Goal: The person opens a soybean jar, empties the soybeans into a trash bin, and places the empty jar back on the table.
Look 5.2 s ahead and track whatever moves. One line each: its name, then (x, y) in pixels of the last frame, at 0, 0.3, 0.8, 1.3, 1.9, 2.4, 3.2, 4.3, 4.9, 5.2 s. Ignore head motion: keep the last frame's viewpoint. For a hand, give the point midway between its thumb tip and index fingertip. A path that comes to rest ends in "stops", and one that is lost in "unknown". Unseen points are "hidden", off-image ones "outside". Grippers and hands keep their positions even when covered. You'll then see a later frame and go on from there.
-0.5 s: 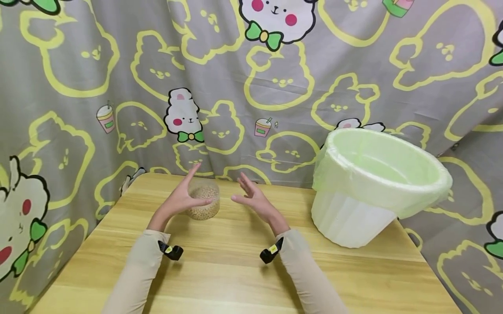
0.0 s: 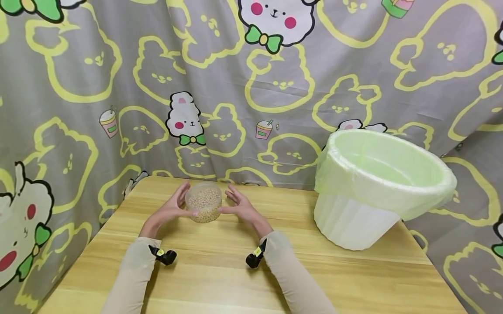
clear round plastic jar: (204, 203) (203, 203) (204, 203) (213, 200) (248, 181) (262, 175) (259, 176) (262, 185) stops
clear round plastic lid: (204, 195) (203, 196) (204, 196) (213, 193) (248, 174) (263, 169) (259, 170) (263, 179) stops
soybeans: (204, 204) (203, 204) (204, 204) (213, 200) (247, 182) (262, 176) (259, 177) (261, 186) stops
left hand: (191, 197) (191, 202) (194, 205) (204, 200) (239, 182) (259, 176) (256, 176) (261, 186) stops
right hand: (223, 197) (220, 201) (216, 203) (224, 198) (261, 181) (277, 175) (273, 174) (270, 179) (269, 182) (267, 182)

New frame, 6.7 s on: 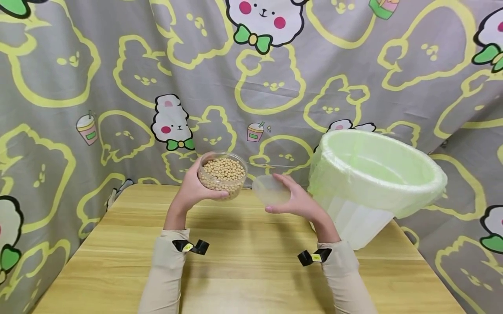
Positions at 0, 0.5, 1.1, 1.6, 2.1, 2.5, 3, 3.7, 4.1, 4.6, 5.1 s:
clear round plastic jar: (222, 176) (224, 177) (226, 178) (227, 178) (226, 178) (226, 178) (224, 177) (224, 177) (230, 177) (259, 164) (286, 135)
clear round plastic lid: (271, 191) (272, 210) (277, 229) (281, 231) stops
white trash bin with green liner: (369, 188) (369, 188) (369, 188) (369, 188) (369, 188) (369, 188) (369, 188) (369, 188) (369, 190) (366, 189) (358, 188)
soybeans: (222, 174) (224, 175) (226, 176) (227, 177) (226, 176) (226, 176) (224, 176) (224, 176) (230, 176) (259, 164) (286, 135)
left hand: (220, 174) (221, 174) (225, 176) (225, 176) (225, 176) (225, 176) (223, 175) (222, 175) (228, 175) (259, 161) (286, 128)
right hand: (269, 191) (271, 210) (277, 226) (280, 231) (279, 233) (279, 233) (274, 219) (325, 154) (338, 162) (341, 164) (337, 170)

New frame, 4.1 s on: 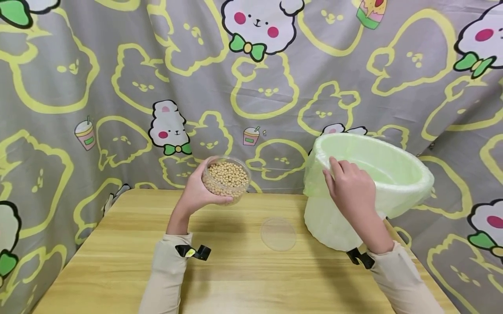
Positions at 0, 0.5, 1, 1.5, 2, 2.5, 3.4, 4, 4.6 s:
clear round plastic jar: (226, 180) (255, 166) (280, 138) (296, 129) (299, 127) (303, 127) (305, 126) stops
white trash bin with green liner: (361, 190) (358, 190) (349, 189) stops
soybeans: (226, 179) (255, 166) (280, 138) (297, 131) (303, 133) (307, 135) stops
left hand: (225, 178) (254, 163) (280, 131) (298, 124) (304, 125) (308, 125) (311, 124) (311, 124) (315, 126)
right hand: (330, 164) (333, 165) (329, 171) stops

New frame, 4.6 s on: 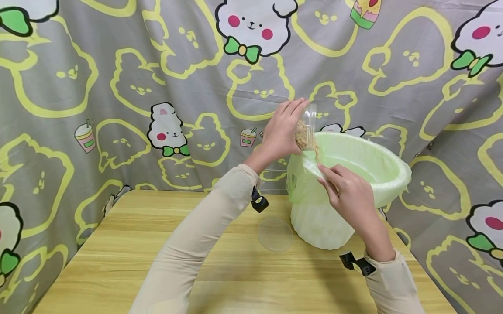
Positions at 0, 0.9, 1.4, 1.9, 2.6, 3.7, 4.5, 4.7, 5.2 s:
clear round plastic jar: (303, 127) (306, 128) (308, 129) (312, 131) (317, 133) (325, 140) (325, 138) (325, 137) (316, 132)
left hand: (308, 127) (308, 127) (311, 127) (313, 124) (312, 122) (323, 125) (327, 120) (324, 120) (316, 118)

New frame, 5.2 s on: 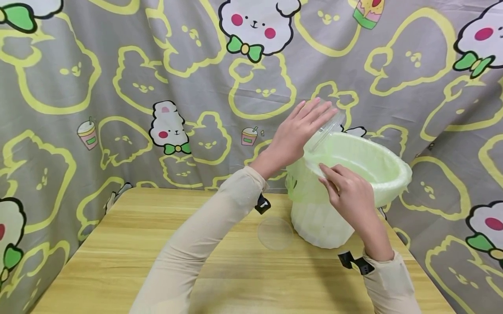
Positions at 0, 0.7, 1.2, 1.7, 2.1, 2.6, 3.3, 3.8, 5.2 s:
clear round plastic jar: (318, 132) (322, 131) (322, 134) (310, 128) (274, 137) (240, 167) (210, 200) (205, 207) (199, 211)
left hand: (319, 117) (320, 120) (320, 119) (306, 125) (270, 137) (232, 166) (204, 198) (199, 205) (192, 212)

